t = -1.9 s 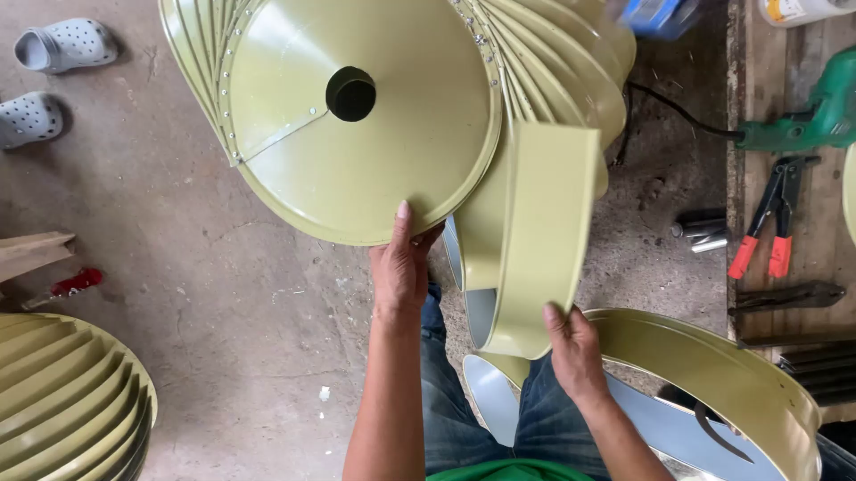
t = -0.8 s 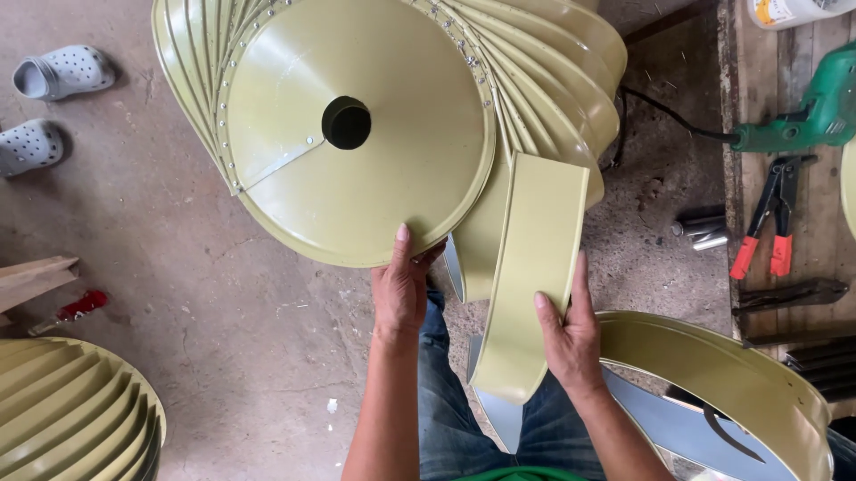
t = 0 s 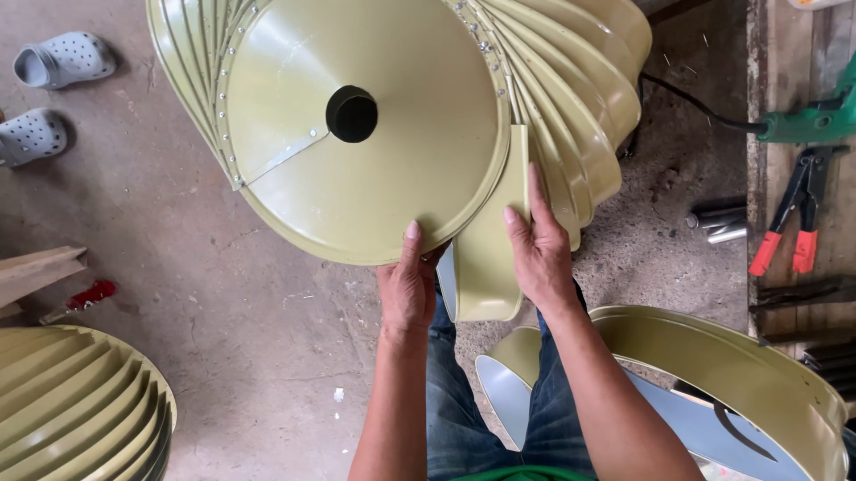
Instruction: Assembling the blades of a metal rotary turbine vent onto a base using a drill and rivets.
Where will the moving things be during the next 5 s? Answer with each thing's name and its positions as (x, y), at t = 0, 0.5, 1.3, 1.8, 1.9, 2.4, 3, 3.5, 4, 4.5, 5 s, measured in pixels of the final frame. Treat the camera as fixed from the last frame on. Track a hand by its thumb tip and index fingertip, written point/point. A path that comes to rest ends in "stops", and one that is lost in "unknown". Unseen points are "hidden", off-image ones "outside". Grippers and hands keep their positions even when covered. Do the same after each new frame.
metal turbine vent assembly: (384, 116) (386, 115) (390, 113) (389, 107) (390, 107) (386, 115) (388, 116) (385, 109) (391, 96) (391, 82) (406, 85)
curved metal blade: (492, 247) (526, 256) (487, 250) (487, 244) (488, 241) (480, 247) (482, 255) (486, 243) (482, 240) (479, 235) (494, 245)
right hand: (508, 211)/(536, 163) (543, 242)/(570, 199) (501, 201)/(530, 157) (505, 187)/(528, 148) (507, 186)/(526, 148) (502, 178)/(520, 142) (502, 175)/(521, 141) (576, 193)/(587, 176) (475, 180)/(568, 113) (475, 175)/(554, 107) (503, 9)/outside

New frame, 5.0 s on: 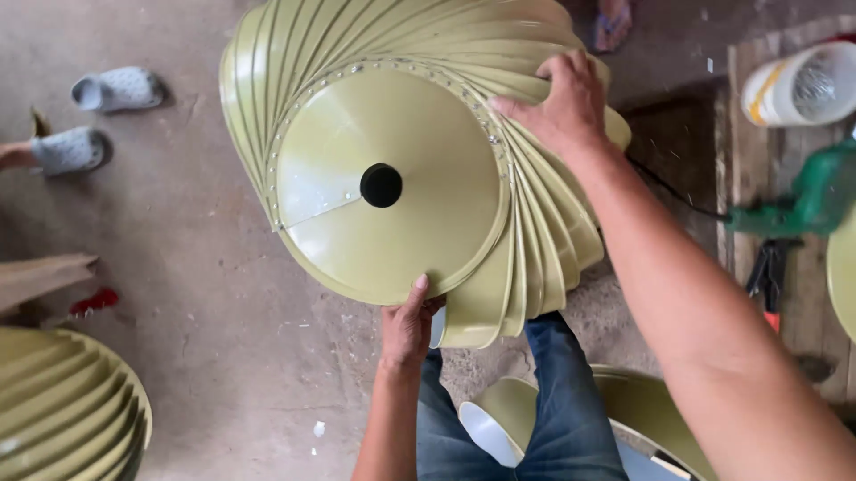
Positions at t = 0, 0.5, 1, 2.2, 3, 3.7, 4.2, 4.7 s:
metal turbine vent assembly: (412, 158) (391, 144) (366, 143) (372, 156) (399, 129) (389, 118) (424, 107) (413, 138)
curved metal blade: (481, 294) (488, 261) (493, 238) (488, 249) (508, 229) (506, 217) (506, 229) (498, 235)
green electric drill: (813, 200) (813, 200) (813, 200) (813, 200) (813, 200) (813, 200) (813, 200) (785, 159)
left hand: (421, 279)/(421, 263) (430, 266)/(424, 251) (436, 257)/(428, 243) (432, 250)/(424, 236) (452, 151)/(422, 128) (451, 150)/(420, 125) (437, 153)/(420, 123) (433, 160)/(410, 131)
right hand: (493, 104)/(544, 66) (449, 61)/(490, 49) (425, 54)/(449, 15) (468, 218)/(537, 135) (484, 168)/(551, 104) (470, 153)/(544, 84) (787, 173)/(773, 195) (791, 152)/(778, 163)

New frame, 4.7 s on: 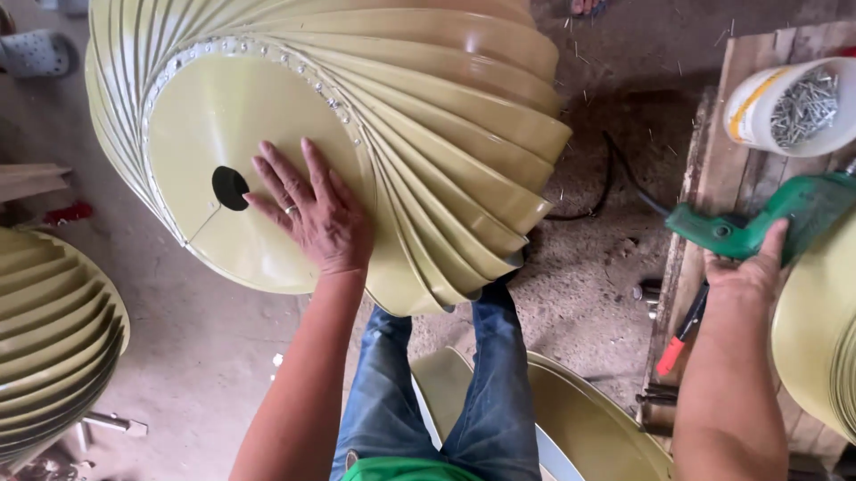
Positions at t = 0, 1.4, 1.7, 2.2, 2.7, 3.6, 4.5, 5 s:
metal turbine vent assembly: (308, 150) (261, 189) (267, 189) (270, 193) (278, 198) (277, 200) (283, 201) (284, 202)
curved metal blade: (392, 274) (366, 284) (369, 284) (372, 278) (378, 287) (374, 288) (382, 292) (382, 292)
green electric drill: (782, 218) (331, 227) (313, 224) (312, 213) (307, 236) (276, 237) (266, 248) (266, 251)
left hand: (333, 177)/(304, 142) (329, 197)/(299, 156) (332, 198)/(303, 157) (339, 200)/(311, 159) (342, 202)/(311, 164) (341, 205)/(309, 169) stops
right hand: (784, 219)/(771, 222) (355, 259)/(361, 193) (336, 253)/(341, 187) (333, 240)/(332, 178) (322, 267)/(324, 204) (293, 266)/(291, 203) (287, 276)/(278, 214) (288, 279)/(275, 217)

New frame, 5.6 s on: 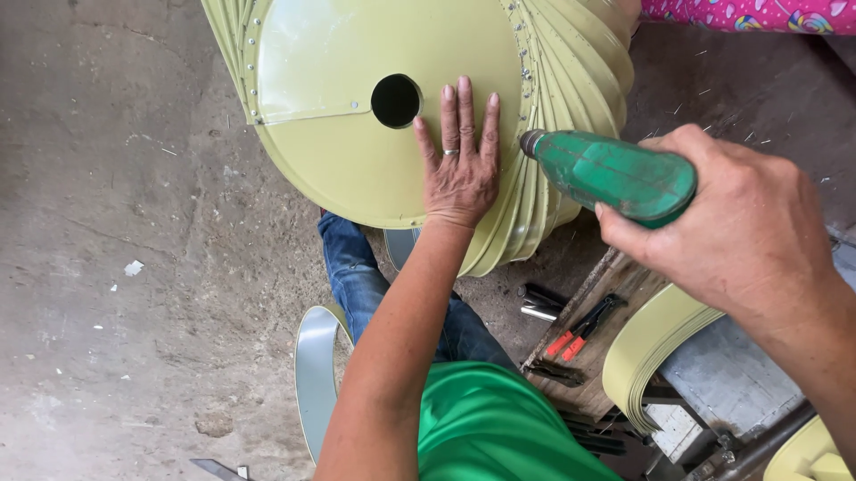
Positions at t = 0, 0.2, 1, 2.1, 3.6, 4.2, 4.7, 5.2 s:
metal turbine vent assembly: (420, 104) (419, 102) (414, 97) (498, 93) (493, 104) (501, 96) (483, 86) (484, 91)
curved metal blade: (488, 238) (487, 236) (482, 236) (471, 254) (464, 246) (467, 236) (443, 230) (444, 231)
green electric drill: (613, 175) (611, 173) (581, 172) (661, 304) (654, 271) stops
left hand: (485, 140)/(490, 92) (483, 141)/(490, 93) (484, 140)/(488, 90) (522, 134)/(529, 87) (523, 145)/(503, 128) (552, 141)/(532, 96) (523, 129)/(490, 86) (524, 132)/(493, 90)
right hand: (608, 211)/(648, 153) (608, 207)/(650, 151) (591, 219)/(629, 153) (698, 334)/(684, 309) (593, 371)/(601, 375) (601, 401)/(586, 386) stops

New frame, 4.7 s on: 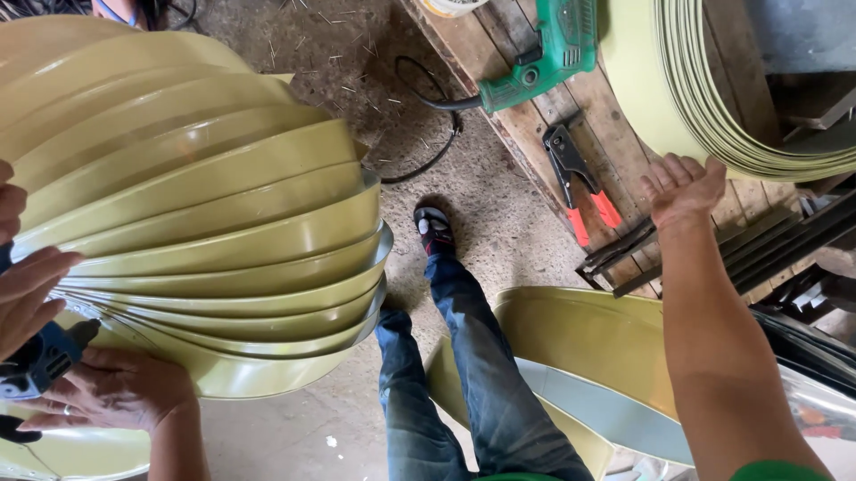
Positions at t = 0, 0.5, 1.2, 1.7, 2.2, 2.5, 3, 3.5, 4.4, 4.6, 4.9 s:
metal turbine vent assembly: (160, 240) (167, 240) (167, 244) (91, 312) (76, 350) (50, 384) (47, 391) (50, 381) (40, 380) (42, 382) (21, 386)
curved metal blade: (241, 371) (237, 375) (246, 374) (239, 366) (222, 390) (188, 426) (193, 387) hidden hidden hidden hidden
curved metal blade: hidden hidden (645, 98) (592, 191) (561, 368) (311, 328) (269, 370) (228, 383) (184, 421) (178, 425) (173, 426)
left hand: (75, 350)/(56, 347) (75, 353)/(57, 348) (76, 349)/(48, 337) (72, 359)/(25, 353) (86, 389)/(66, 375) (143, 456)/(119, 452) (240, 433)/(245, 412) (135, 458)/(162, 419) (134, 445)/(147, 417) (128, 450)/(138, 415) (152, 446)/(187, 448)
right hand: (711, 159)/(680, 156) (705, 160)/(677, 159) (722, 174)/(703, 173) (618, 281)/(601, 263) (705, 302)/(696, 297) (367, 404)/(376, 385) (319, 409)/(330, 389) (237, 403)/(239, 340) (145, 390)/(125, 343) (143, 390)/(116, 348) (138, 391)/(109, 348)

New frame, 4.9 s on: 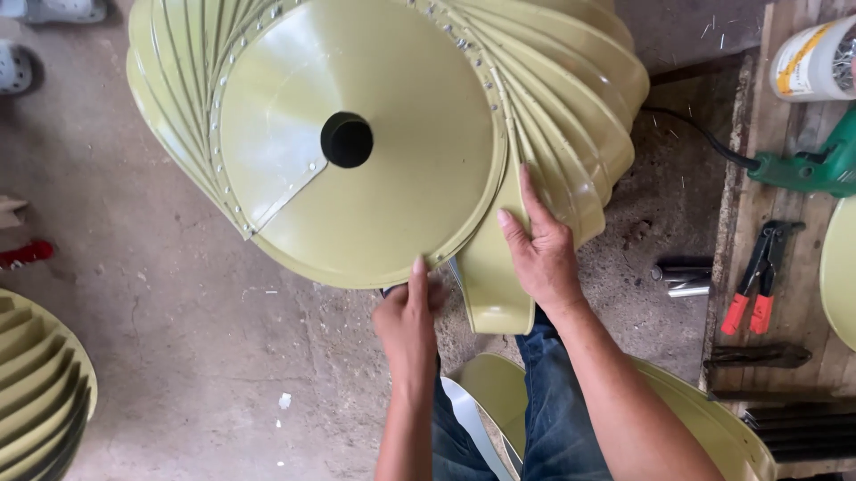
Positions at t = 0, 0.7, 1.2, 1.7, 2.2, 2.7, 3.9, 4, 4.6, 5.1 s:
metal turbine vent assembly: (380, 131) (393, 128) (389, 122) (382, 129) (392, 115) (394, 109) (383, 124) (385, 129) (371, 147) (374, 147)
curved metal blade: (495, 267) (501, 265) (491, 255) (488, 258) (500, 269) (505, 243) (488, 243) (492, 248) stops
green electric drill: (824, 163) (824, 163) (824, 163) (824, 163) (824, 163) (824, 163) outside outside (647, 144) (635, 135)
left hand: (417, 269)/(433, 295) (432, 17)/outside (432, 19)/outside (420, 13)/outside (476, 127)/(446, 83) (473, 139)/(469, 91) (436, 155)/(407, 118) (441, 153)/(413, 115) (446, 158)/(420, 113) (453, 160)/(427, 115)
right hand: (501, 216)/(526, 167) (508, 220)/(531, 170) (502, 207)/(523, 164) (501, 199)/(521, 157) (506, 205)/(526, 158) (634, 238)/(637, 219) outside outside (617, 182)/(641, 102) (603, 166)/(616, 91)

